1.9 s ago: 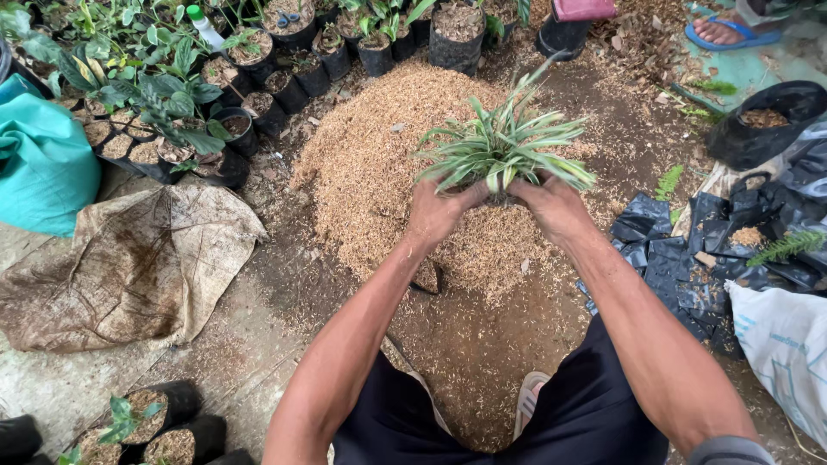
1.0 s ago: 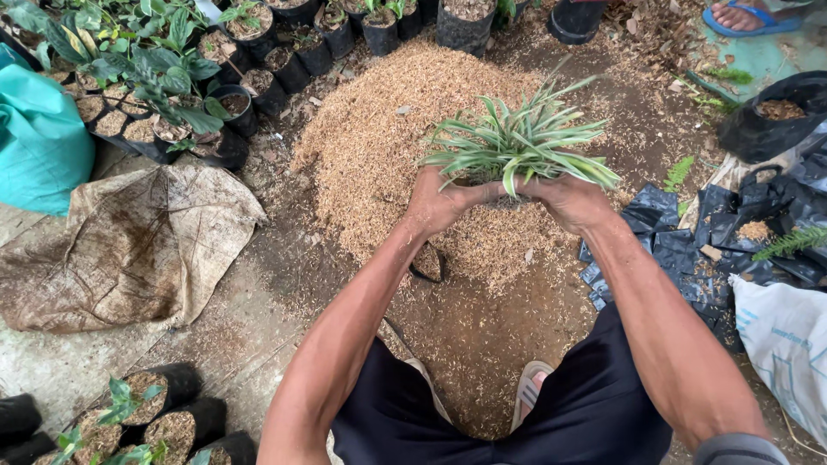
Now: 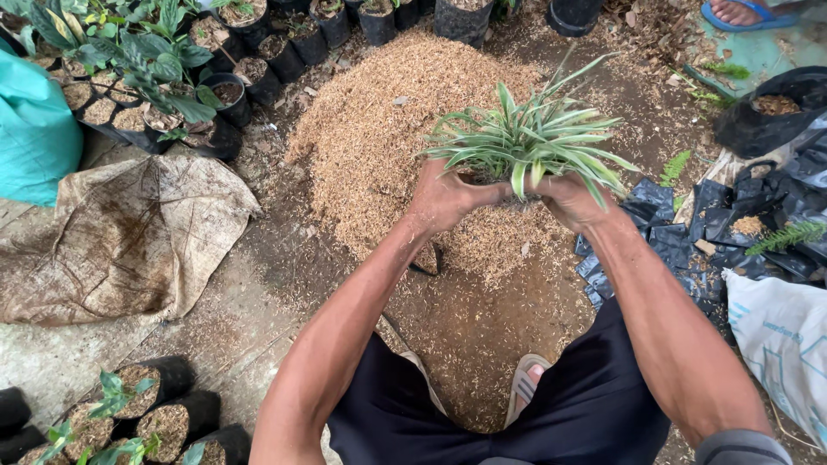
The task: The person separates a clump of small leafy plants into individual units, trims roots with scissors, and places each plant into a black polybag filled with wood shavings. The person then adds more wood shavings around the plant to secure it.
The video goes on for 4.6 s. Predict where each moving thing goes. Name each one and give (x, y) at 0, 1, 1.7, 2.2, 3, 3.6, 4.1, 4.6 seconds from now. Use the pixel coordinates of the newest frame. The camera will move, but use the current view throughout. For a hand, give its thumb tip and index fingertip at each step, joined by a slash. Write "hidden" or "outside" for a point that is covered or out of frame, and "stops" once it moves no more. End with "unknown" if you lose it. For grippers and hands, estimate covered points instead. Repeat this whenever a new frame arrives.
large striped spider plant clump: (522, 145) (529, 154) (532, 135) (520, 150) (524, 147) (523, 130) (491, 251) (503, 266)
left hand: (513, 194)/(488, 131) (508, 186)/(498, 167) (508, 193)/(498, 161) (502, 203)/(499, 171) (506, 184)/(495, 165) (507, 167)/(493, 170) (477, 283)/(471, 267) (491, 293)/(491, 284)
right hand: (526, 190)/(528, 155) (525, 189)/(529, 174) (521, 183)/(526, 150) (510, 203)/(514, 188) (513, 198)/(524, 163) (518, 169)/(519, 136) (498, 285)/(527, 262) (502, 297)/(511, 282)

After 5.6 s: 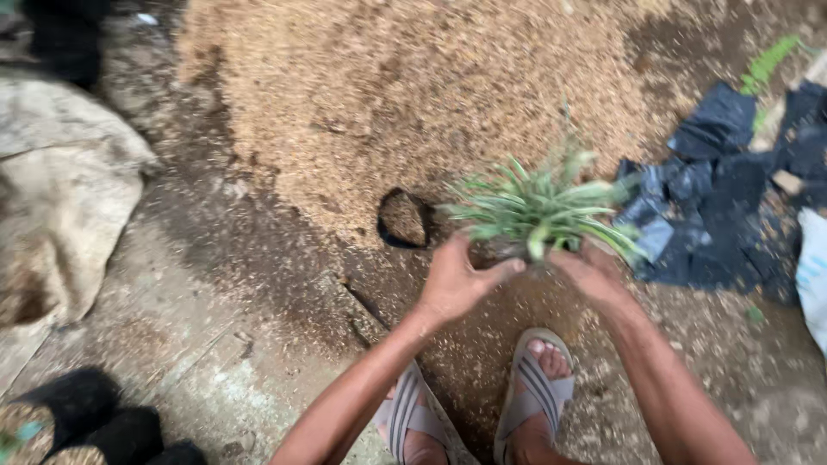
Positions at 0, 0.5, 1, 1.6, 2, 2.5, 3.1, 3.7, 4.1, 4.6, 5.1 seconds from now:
blue-handled scissors: hidden hidden hidden hidden hidden hidden (677, 226) (561, 288) (569, 265) (564, 255) (558, 234)
left hand: (517, 264)/(497, 233) (319, 199)/(314, 190) (254, 138)/(214, 128) (276, 153)/(237, 144) (279, 153)/(239, 143) (281, 162)/(232, 149) (273, 227)/(276, 222) (519, 251)/(494, 246) (532, 238)/(503, 233) (532, 237)/(510, 233) (532, 232)/(515, 225)
right hand: (541, 250)/(550, 229) (579, 218)/(588, 196) outside unknown

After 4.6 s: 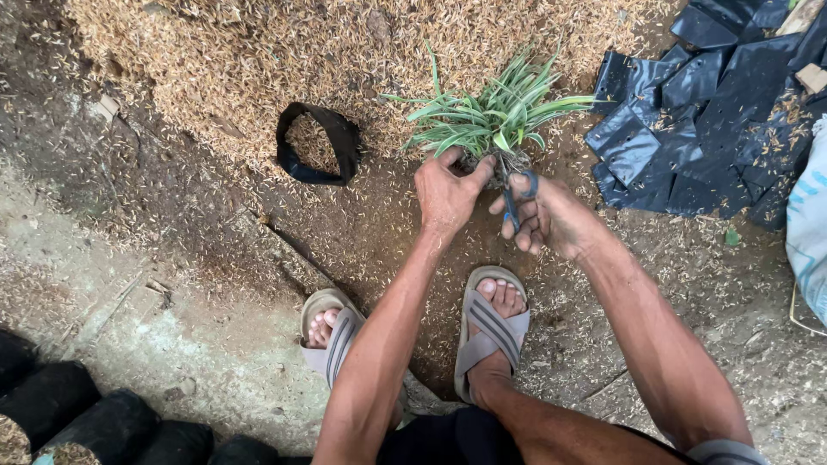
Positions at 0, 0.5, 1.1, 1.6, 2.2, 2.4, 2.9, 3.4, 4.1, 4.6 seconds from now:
large striped spider plant clump: (494, 124) (492, 115) (495, 108) (497, 105) (494, 109) (490, 113) (495, 112) (515, 121) (519, 133) (526, 147)
blue-handled scissors: (514, 191) (507, 163) (513, 170) (511, 173) (510, 181) (514, 190) (544, 226) (556, 242) stops
left hand: (490, 162)/(467, 155) (490, 156)/(472, 145) (487, 151)/(467, 146) (488, 148)/(471, 150) (485, 147)/(472, 157) (484, 147)/(473, 153) (498, 155)/(463, 142) (506, 171)/(484, 148) (501, 186)/(492, 168) (504, 212)/(490, 175)
right hand: (517, 180)/(501, 208) (516, 144)/(500, 188) (506, 158)/(500, 182) (507, 163)/(503, 181) (499, 182)/(502, 188) (502, 202)/(499, 198) (570, 238)/(561, 232) (516, 166)/(517, 141) (516, 181)/(511, 159) (514, 196)/(527, 135)

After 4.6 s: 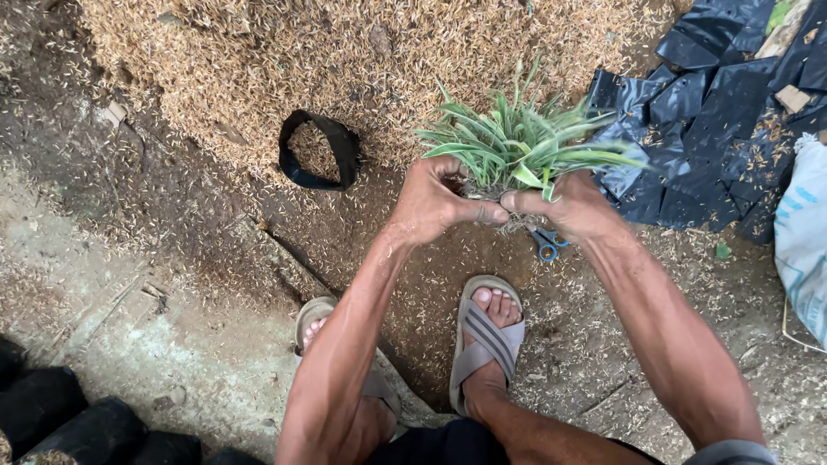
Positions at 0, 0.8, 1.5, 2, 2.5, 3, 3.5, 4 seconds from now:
large striped spider plant clump: (519, 155) (532, 149) (519, 156) (529, 177) (525, 143) (573, 188) (581, 193) (584, 165)
left hand: (499, 219)/(485, 184) (500, 213)/(494, 188) (494, 214)/(486, 194) (508, 230)/(496, 216) (513, 217)/(502, 181) (528, 255)/(530, 216) (527, 261)/(517, 232) (522, 221)/(515, 201)
right hand: (509, 205)/(522, 148) (516, 210)/(517, 162) (508, 207)/(521, 155) (521, 234)/(522, 165) (515, 195)/(512, 155) (556, 250)/(547, 218) (556, 262)/(552, 225) (527, 222)/(538, 188)

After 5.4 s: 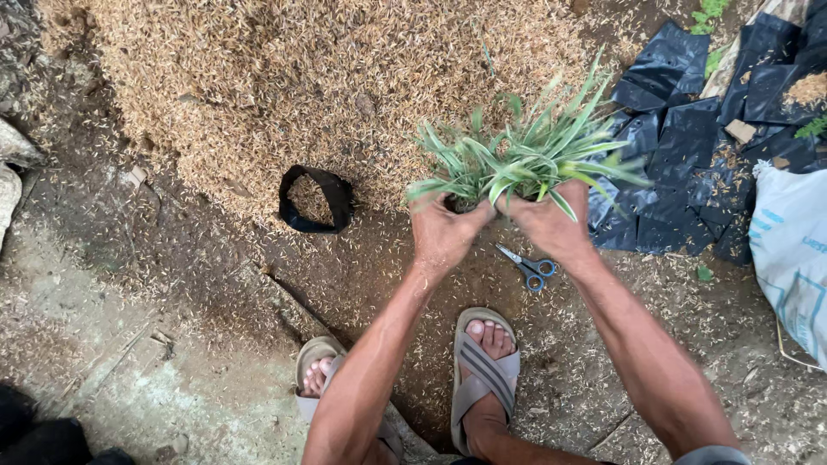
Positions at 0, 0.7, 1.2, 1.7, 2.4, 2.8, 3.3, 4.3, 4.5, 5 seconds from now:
large striped spider plant clump: (548, 158) (620, 113) (431, 27) (328, 106) (271, 126) (289, 153) (287, 153) (209, 190) (195, 194) (203, 192)
small spider plant division: (463, 168) (394, 138) (34, 185) (125, 179) (109, 194) stops
small open black polybag: (315, 199) (315, 199) (315, 199) (315, 199) (315, 199) (315, 199) (315, 199) (319, 200) (318, 206) (254, 247)
left hand: (494, 201)/(484, 185) (428, 168)/(423, 155) (127, 224)/(121, 213) (170, 186)/(149, 187) (297, 226)/(276, 165) (306, 161)/(292, 130) (301, 167)/(289, 147) (241, 192)/(236, 185) (224, 193)/(221, 180) (233, 190)/(226, 178)
right hand: (498, 191)/(507, 170) (573, 143)/(580, 112) (418, 113)/(415, 80) (321, 182)/(331, 119) (304, 194)/(317, 180) (292, 192)/(289, 167) (331, 206)/(320, 167) (338, 191)/(346, 187) (341, 193)/(348, 191) (327, 151)/(306, 152)

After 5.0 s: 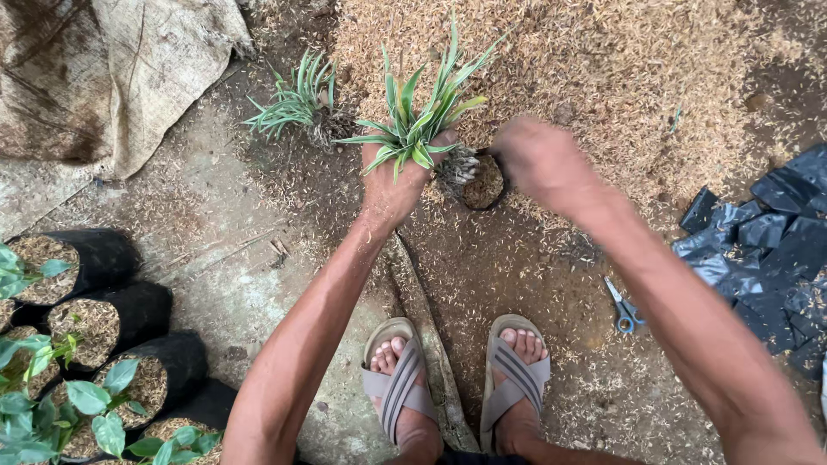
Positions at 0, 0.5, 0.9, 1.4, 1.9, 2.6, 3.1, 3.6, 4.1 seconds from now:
large striped spider plant clump: (421, 132) (474, 139) (481, 143) (494, 159) (497, 158) (488, 148) (481, 136) (495, 152) (500, 160)
small open black polybag: (481, 181) (481, 181) (489, 182) (488, 193) stops
left hand: (453, 139)/(441, 127) (495, 166)/(486, 151) (487, 164)/(480, 150) (485, 174)/(487, 160) (480, 172)/(486, 155) (484, 162)/(483, 147) (481, 155)/(477, 140) (485, 166)/(487, 154) (464, 182)/(482, 159)
right hand: (519, 139)/(499, 133) (497, 211)/(501, 171) (489, 194)/(498, 153) (492, 201)/(489, 170) (538, 124)/(545, 107) (583, 123)/(582, 118) (561, 139)/(545, 139) (506, 221)/(493, 201) (518, 190)/(517, 186)

